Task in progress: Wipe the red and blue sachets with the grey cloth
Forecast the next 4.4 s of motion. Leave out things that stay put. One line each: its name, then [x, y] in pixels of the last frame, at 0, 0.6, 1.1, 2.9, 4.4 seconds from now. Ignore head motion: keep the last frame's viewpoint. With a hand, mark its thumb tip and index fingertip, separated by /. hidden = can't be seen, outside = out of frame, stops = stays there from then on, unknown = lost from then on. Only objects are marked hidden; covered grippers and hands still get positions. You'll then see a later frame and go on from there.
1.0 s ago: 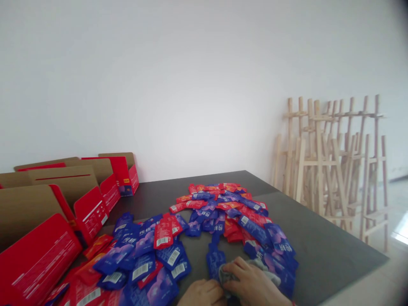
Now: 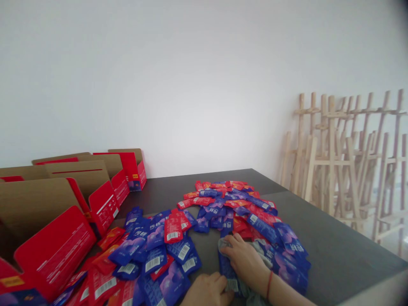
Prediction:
grey cloth: [245, 262] [254, 266] [254, 270] [239, 259] [237, 248]
blue sachet: [227, 268] [227, 260] [225, 272] [223, 262] [151, 255]
left hand: [234, 298]/[226, 298] [227, 293]/[226, 289] [228, 279]/[240, 269] [228, 287]/[223, 290] [143, 262]/[149, 265]
right hand: [236, 259]/[220, 254] [246, 255]/[232, 252] [243, 249]/[232, 245] [227, 255]/[218, 258] [234, 254]/[218, 246]

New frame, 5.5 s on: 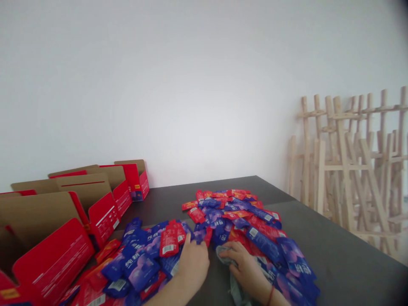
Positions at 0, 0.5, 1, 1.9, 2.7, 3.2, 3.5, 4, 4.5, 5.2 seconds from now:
grey cloth: [235, 270] [247, 290] [243, 291] [247, 297] outside [251, 290] [251, 294] [247, 291] [244, 294] [237, 283]
red sachet: [205, 237] [225, 299] [225, 301] [227, 299] [224, 295] [225, 292] [228, 291] [224, 290] [216, 286] [216, 285]
left hand: [202, 255]/[203, 254] outside outside outside outside outside outside outside outside outside
right hand: [236, 270]/[219, 259] [236, 280]/[220, 276] [231, 300]/[221, 298] [232, 293]/[223, 295] outside [245, 286]/[226, 277] [245, 286]/[227, 275] [245, 282]/[228, 271] outside [226, 289]/[213, 287]

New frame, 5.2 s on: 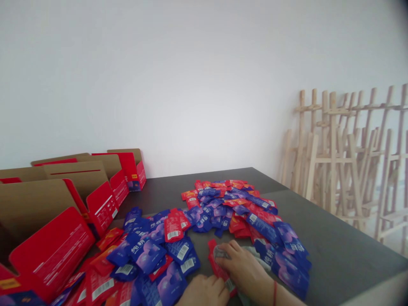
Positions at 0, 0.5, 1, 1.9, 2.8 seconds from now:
grey cloth: [239, 262] [237, 257] [244, 268] [238, 259] [240, 253]
red sachet: [219, 265] [220, 265] [219, 257] [171, 249] [169, 244]
blue sachet: [200, 219] [200, 219] [200, 219] [200, 219] [211, 235]
left hand: [228, 295]/[220, 299] [231, 293]/[221, 298] [229, 286]/[223, 289] [152, 252]/[164, 251] [210, 236]/[208, 230]
right hand: [228, 268]/[217, 267] [226, 254]/[211, 249] [241, 285]/[225, 289] [247, 272]/[225, 260] [248, 264]/[229, 249]

